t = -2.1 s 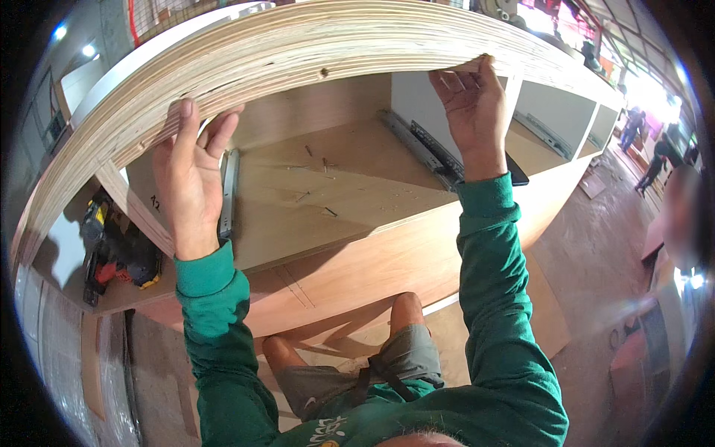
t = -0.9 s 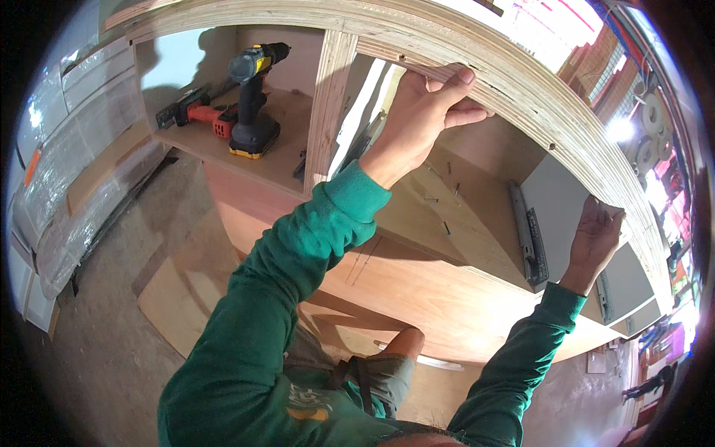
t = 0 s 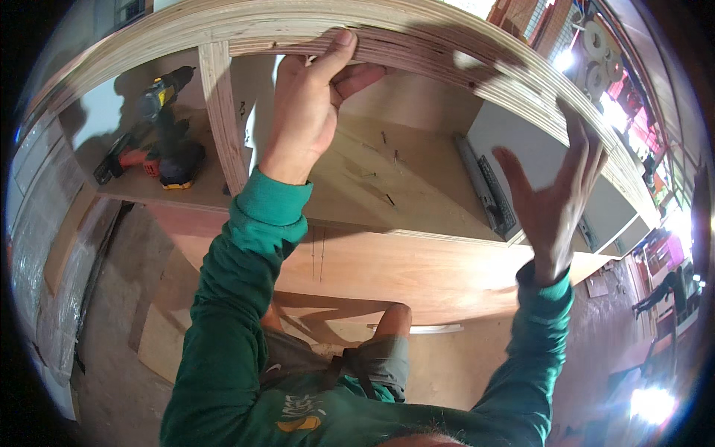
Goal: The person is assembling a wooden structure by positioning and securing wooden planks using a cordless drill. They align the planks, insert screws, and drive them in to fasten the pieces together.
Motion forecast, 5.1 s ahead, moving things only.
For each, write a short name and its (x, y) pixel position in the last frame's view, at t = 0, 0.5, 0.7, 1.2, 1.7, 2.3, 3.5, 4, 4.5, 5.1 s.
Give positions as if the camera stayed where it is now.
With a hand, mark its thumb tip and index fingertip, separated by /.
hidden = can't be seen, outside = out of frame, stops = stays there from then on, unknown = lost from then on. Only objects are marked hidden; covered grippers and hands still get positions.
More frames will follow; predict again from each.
long plywood strip: (469, 83) (472, 84) (471, 83) (471, 82) (472, 83) (467, 82) (474, 81) hidden hidden (519, 66)
long black screw: (397, 155) (397, 155) (397, 155) (397, 155) (397, 155) (397, 155) (397, 155) (397, 155) (405, 140) (428, 100)
left hand: (348, 39)/(354, 28) (347, 41)/(349, 25) (347, 37)/(348, 24) (343, 40)/(345, 26) (449, 59)/(451, 58) (257, 37)/(290, 31) (285, 51)/(321, 48) (371, 149)/(372, 147) (390, 154)/(387, 151) (441, 111)/(452, 106)
right hand: (506, 145)/(561, 100) (498, 92)/(529, 39) (497, 92)/(528, 38) (499, 89)/(527, 38) (495, 76)/(527, 43) (500, 87)/(525, 36) (502, 87)/(533, 42) unknown

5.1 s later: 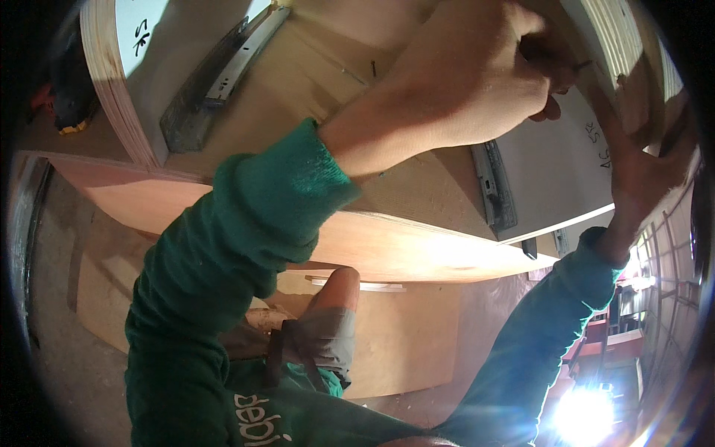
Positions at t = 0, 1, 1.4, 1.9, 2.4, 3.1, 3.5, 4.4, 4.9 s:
yellow and black cordless drill: (71, 89) (71, 89) (71, 89) (71, 89) hidden (300, 290) (390, 270) (456, 248) (462, 248)
long plywood strip: (620, 76) (601, 73) (603, 77) (586, 93) (576, 60) (591, 78) (595, 75) (631, 98) (645, 99)
long black screw: (582, 65) (595, 72) (595, 72) (579, 81) stops
left hand: (555, 82)/(562, 80) (570, 86)/(566, 79) (566, 89)/(559, 71) (50, 141)/(56, 124) unknown

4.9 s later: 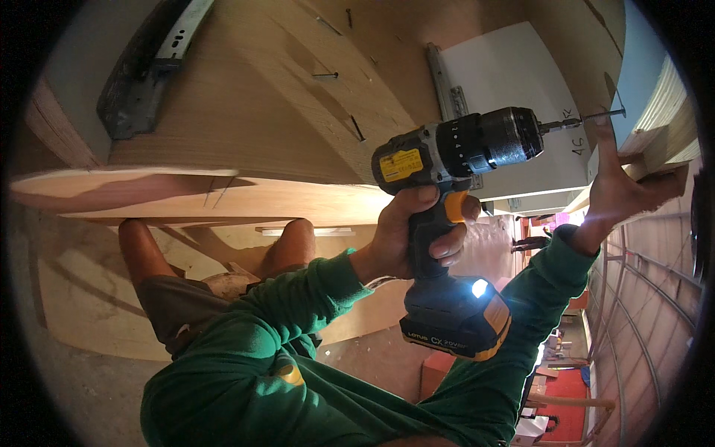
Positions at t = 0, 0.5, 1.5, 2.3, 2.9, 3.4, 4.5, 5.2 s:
yellow and black cordless drill: (436, 215) (435, 212) (438, 211) (438, 210) (440, 216) (428, 202) (413, 192) (411, 195)
long plywood strip: (639, 125) (638, 129) (645, 138) (639, 136) (637, 140) (601, 119) (608, 97) (604, 98)
left hand: (423, 186)/(470, 179) (423, 185)/(471, 186) (424, 184)/(468, 197) (428, 181)/(471, 196) (427, 188)/(474, 182) (407, 179)/(454, 188) (407, 173)/(456, 138) (404, 174)/(452, 138)
right hand: (596, 108)/(674, 142) (595, 112)/(674, 147) (597, 114)/(676, 150) (592, 114)/(674, 147) (595, 115)/(677, 152) (583, 116)/(668, 139) (596, 101)/(672, 138) (595, 110)/(627, 112)

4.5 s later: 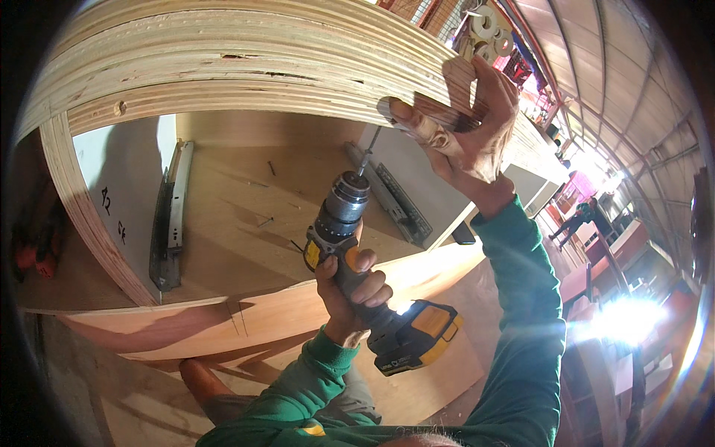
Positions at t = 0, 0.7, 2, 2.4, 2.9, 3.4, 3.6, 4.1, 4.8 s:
long plywood strip: (389, 112) (394, 113) (409, 113) (410, 113) (418, 113) (453, 116) (455, 116) (436, 116) (396, 117)
left hand: (328, 259)/(357, 216) (330, 261)/(360, 217) (335, 257)/(371, 217) (337, 254)/(378, 218) (335, 251)/(376, 215) (330, 252)/(367, 241) (340, 255)/(371, 238) (337, 253)/(377, 218) (323, 251)/(364, 207)
right hand: (399, 118)/(461, 61) (415, 118)/(396, 109) (431, 114)/(414, 101) (426, 112)/(411, 103) (431, 122)/(439, 87) (428, 120)/(499, 61) (429, 121)/(493, 61) (427, 126)/(498, 68) (438, 110)/(406, 102)

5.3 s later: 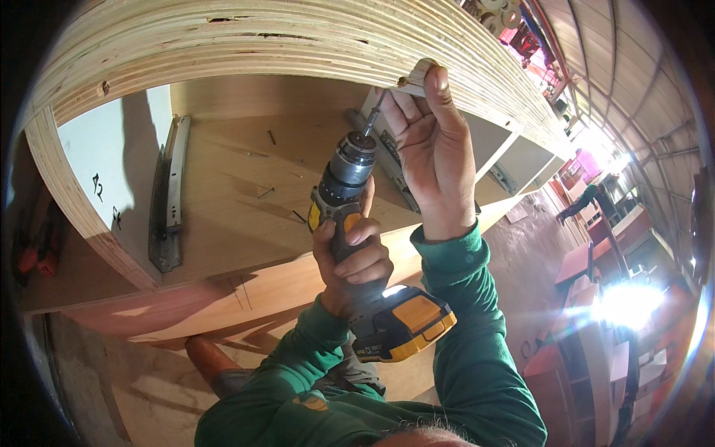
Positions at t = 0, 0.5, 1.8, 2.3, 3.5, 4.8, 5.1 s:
yellow and black cordless drill: (350, 233) (351, 232) (349, 230) (349, 230) (351, 232) (364, 247) (352, 244)
long plywood strip: (402, 82) (403, 82) (403, 81) (398, 80) (396, 77) (479, 74) (480, 72)
right hand: (445, 76)/(410, 68) (447, 75)/(417, 64) (444, 73)/(412, 61) (418, 71)/(393, 56) (418, 66)/(395, 56) (448, 88)/(512, 39) (452, 84)/(512, 38)

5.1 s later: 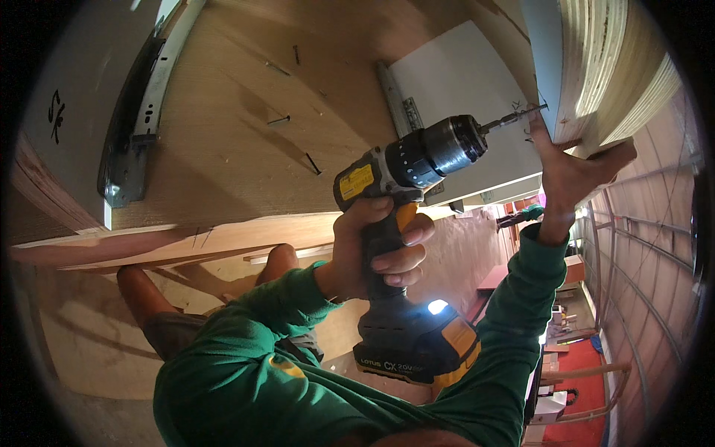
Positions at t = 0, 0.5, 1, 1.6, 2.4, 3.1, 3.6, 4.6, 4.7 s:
yellow and black cordless drill: (389, 227) (397, 219) (407, 216) (403, 208) (332, 294) (195, 353) (177, 347) (162, 354) (162, 356)
long plywood strip: (563, 118) (559, 119) (563, 123) (544, 108) (562, 107) (524, 64) (579, 121) stops
left hand: (383, 193)/(418, 207) (388, 187)/(432, 188) (395, 178)/(435, 200) (392, 175)/(444, 170) (288, 318)/(350, 292) (212, 364)/(189, 337) (193, 358)/(165, 331) (178, 360)/(155, 349) (178, 363)/(155, 350)
right hand: (533, 110)/(607, 118) (529, 113)/(606, 119) (529, 114)/(606, 118) (524, 110)/(602, 113) (529, 102)/(609, 108) (536, 93)/(612, 96) (224, 131)/(255, 91) (306, 81)/(321, 72) (302, 83)/(317, 75)

